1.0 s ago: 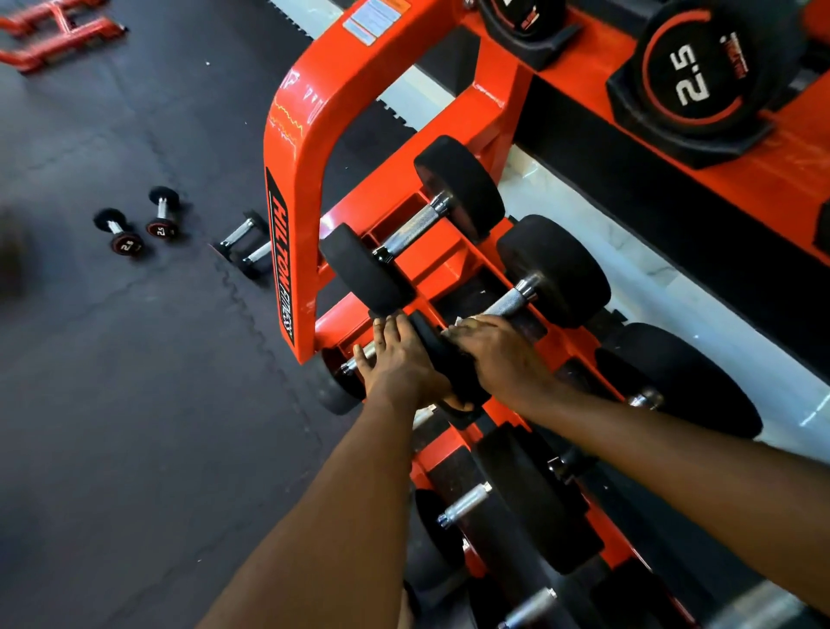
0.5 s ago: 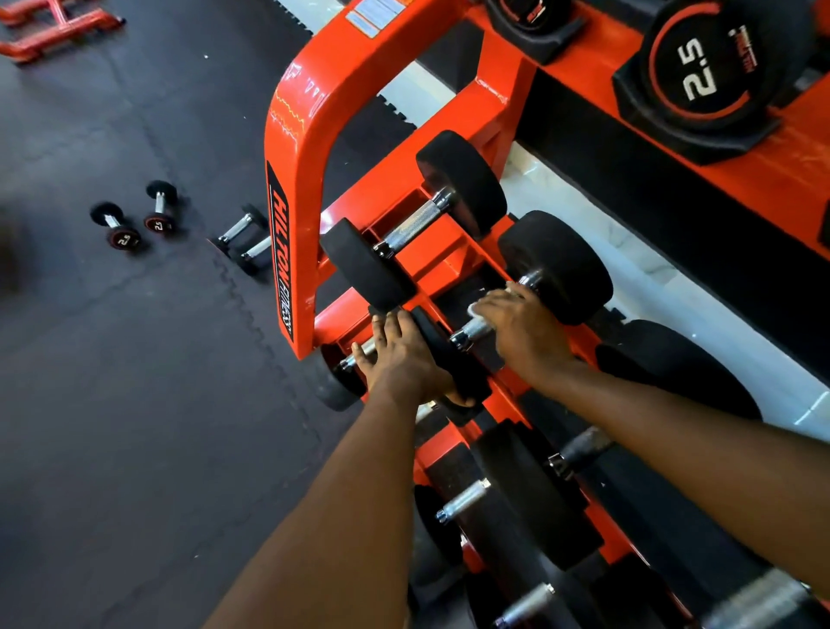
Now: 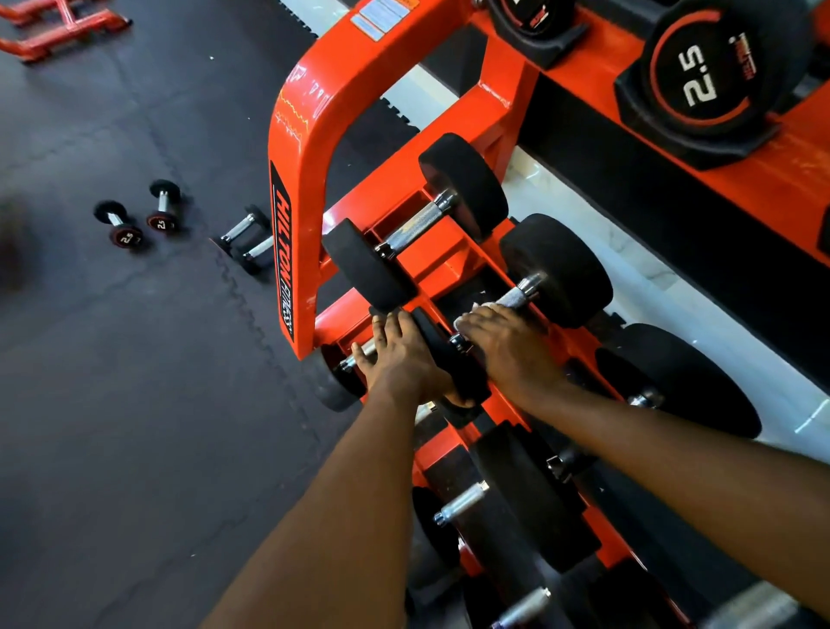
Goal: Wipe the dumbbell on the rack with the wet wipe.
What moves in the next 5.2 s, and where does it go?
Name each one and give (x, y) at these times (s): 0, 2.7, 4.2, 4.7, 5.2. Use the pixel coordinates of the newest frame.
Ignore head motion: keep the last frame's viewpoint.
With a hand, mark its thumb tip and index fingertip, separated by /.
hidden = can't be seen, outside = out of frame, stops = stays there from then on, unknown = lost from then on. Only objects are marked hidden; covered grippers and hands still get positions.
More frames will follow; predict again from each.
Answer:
white wet wipe: (463, 319) (505, 297) (428, 272) (387, 232) (386, 232)
left hand: (470, 401)/(399, 309) (468, 398)/(398, 308) (396, 290)/(343, 231) (380, 300)/(342, 221) (379, 303)/(341, 221)
right hand: (488, 335)/(465, 324) (510, 310)/(506, 293) (443, 278)/(431, 261) (387, 262)/(377, 252) (385, 259)/(383, 257)

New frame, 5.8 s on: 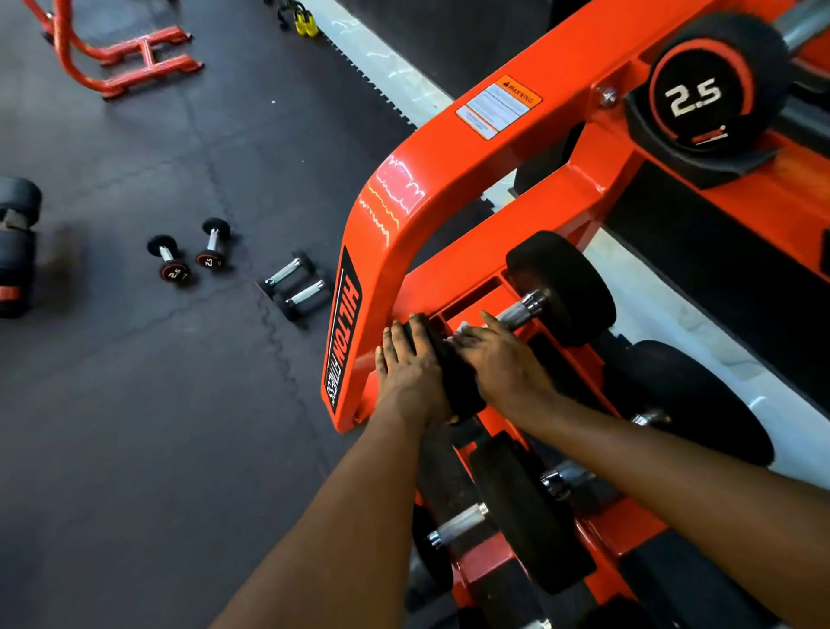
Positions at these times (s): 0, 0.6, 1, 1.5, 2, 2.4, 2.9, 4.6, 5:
white wet wipe: (460, 333) (479, 324) (494, 312) (491, 321) (504, 310) (514, 300) hidden (512, 327) (510, 334)
right hand: (463, 365)/(455, 360) (499, 335)/(481, 326) (509, 329)/(494, 318) (511, 357)/(497, 329) (470, 341)/(469, 342) (532, 335)/(513, 292) (511, 322)/(512, 308) (522, 316)/(521, 308) (518, 328)/(507, 325)

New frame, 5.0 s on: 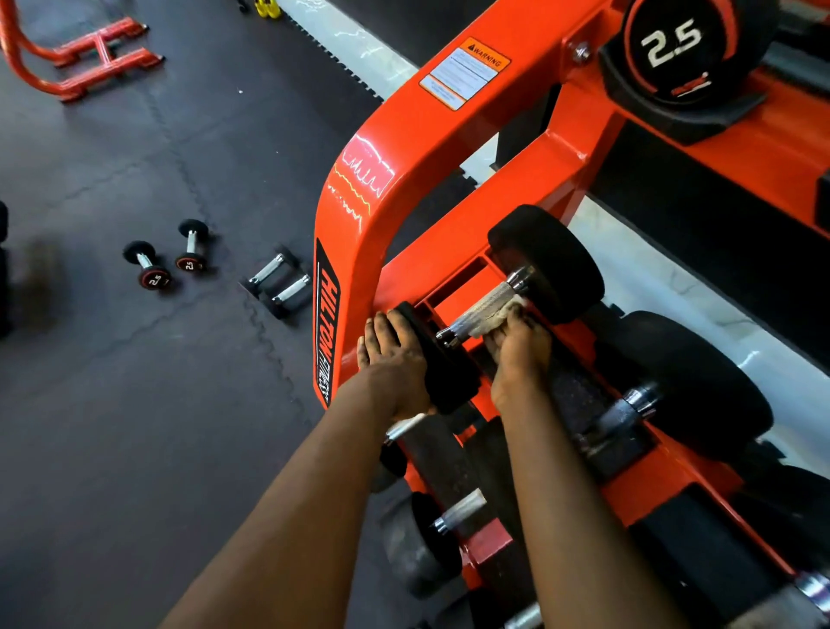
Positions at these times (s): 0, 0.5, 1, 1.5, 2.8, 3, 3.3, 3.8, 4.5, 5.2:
white wet wipe: (499, 315) (498, 307) (473, 316) (496, 296) (479, 334) (474, 340) (503, 385) (384, 532) (393, 436) (399, 438)
left hand: (442, 410)/(389, 311) (443, 409)/(390, 313) (444, 409)/(390, 312) (441, 413)/(390, 311) (442, 409)/(388, 308) (443, 405)/(388, 304) (443, 404)/(393, 304) (333, 496)/(330, 448) (384, 493)/(355, 418) (383, 495)/(356, 418)
right hand: (507, 308)/(496, 306) (502, 291)/(492, 290) (473, 320)/(462, 324) (500, 286)/(490, 285) (461, 352)/(461, 343) (476, 342)/(473, 348) (507, 403)/(506, 391) (380, 538)/(382, 532) (401, 446)/(395, 432) (404, 444)/(401, 434)

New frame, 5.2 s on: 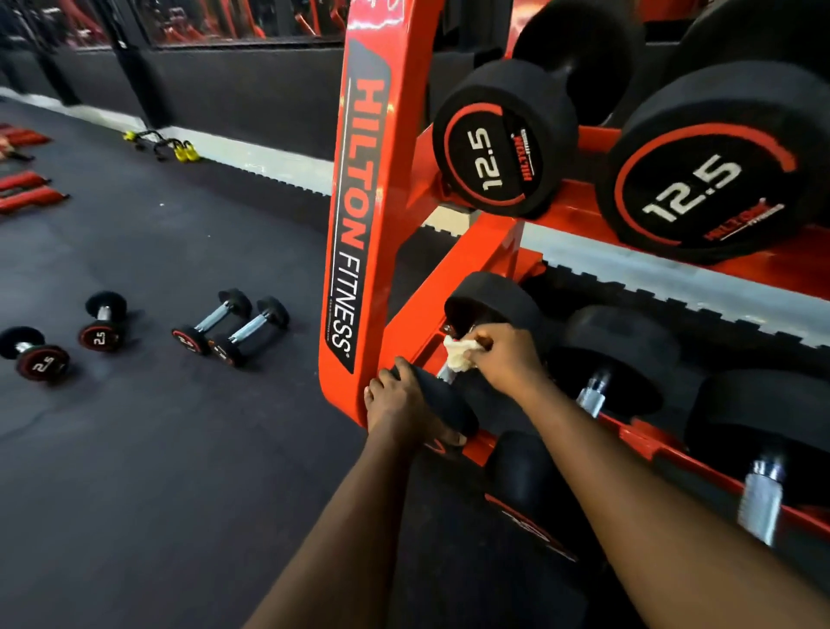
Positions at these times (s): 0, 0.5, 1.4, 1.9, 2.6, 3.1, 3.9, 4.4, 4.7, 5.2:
white wet wipe: (462, 351) (448, 366) (440, 343) (436, 357) (430, 375) (454, 377) (454, 400) (457, 397) (434, 336) (433, 354)
left hand: (465, 441)/(392, 359) (466, 426)/(402, 370) (401, 352)/(402, 376) (391, 368)/(392, 371) (392, 375)/(387, 368) (388, 375)/(390, 374) (387, 365)/(389, 362) stops
right hand: (472, 355)/(463, 346) (476, 375)/(449, 360) (455, 353)/(440, 336) (435, 382)/(437, 388) (454, 379)/(427, 386) (462, 377)/(459, 377) (453, 403)/(442, 395) (454, 402)/(453, 399) (450, 342)/(435, 336) (447, 374)/(431, 376)

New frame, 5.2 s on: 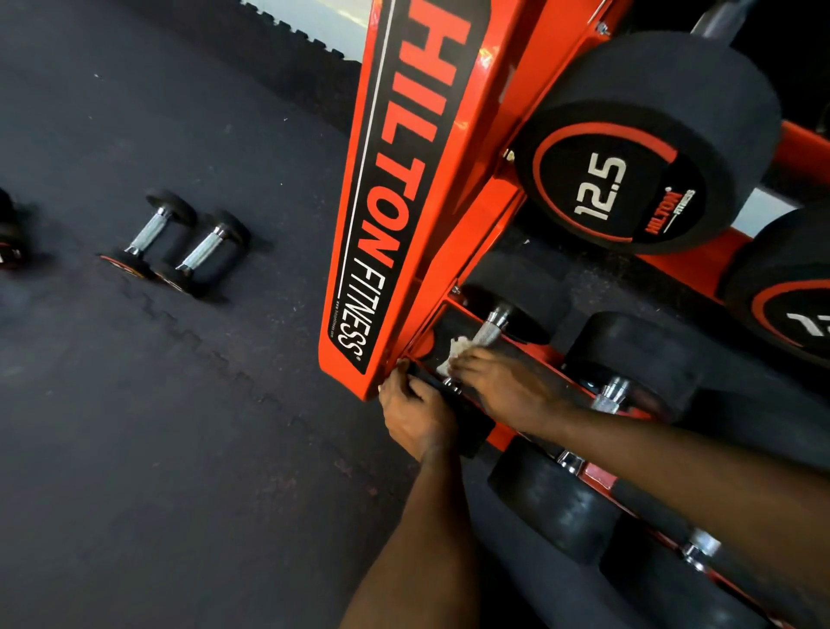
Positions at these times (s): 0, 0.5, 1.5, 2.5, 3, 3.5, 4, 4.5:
white wet wipe: (456, 353) (488, 326) (485, 350) (472, 380) (498, 332) (485, 347) (488, 345) (507, 319)
right hand: (475, 384)/(451, 373) (504, 356)/(479, 335) (487, 365)/(483, 347) (476, 379)/(460, 371) (487, 343)/(484, 335) (473, 365)/(474, 358) (465, 363)/(482, 344) (472, 351)/(473, 319)

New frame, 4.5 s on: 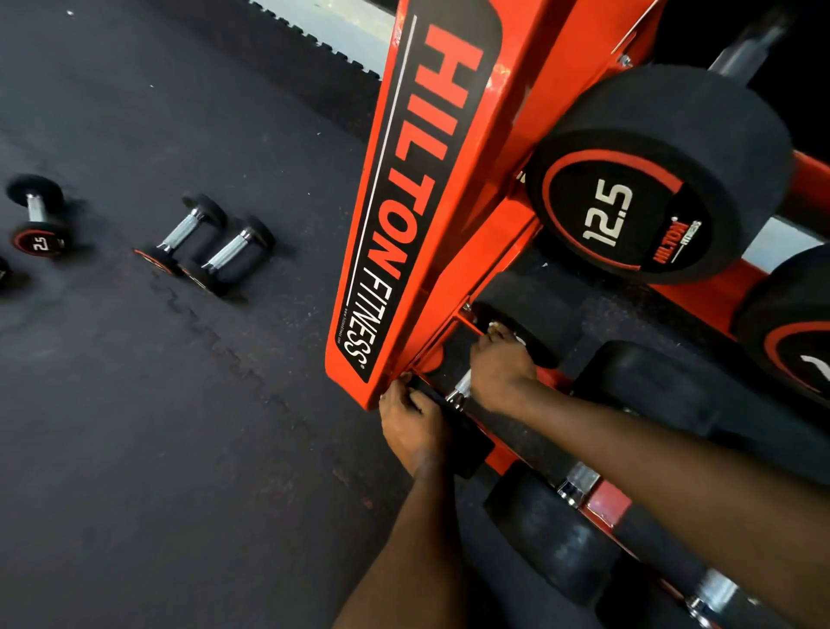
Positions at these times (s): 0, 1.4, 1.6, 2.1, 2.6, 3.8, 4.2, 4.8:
white wet wipe: (516, 340) (531, 401) (577, 436) (597, 451) hidden hidden (617, 505) (602, 494)
left hand: (412, 396)/(417, 383) (413, 397)/(416, 386) (430, 421)/(417, 404) (531, 467)/(528, 471) (536, 473)/(531, 477) (542, 477)/(525, 470) stops
right hand: (478, 369)/(481, 337) (536, 410)/(534, 387) (590, 448)/(583, 426) (586, 505)/(547, 479) (585, 494)/(575, 487) (580, 479)/(558, 480) (625, 508)/(623, 498) (579, 501)/(583, 497)

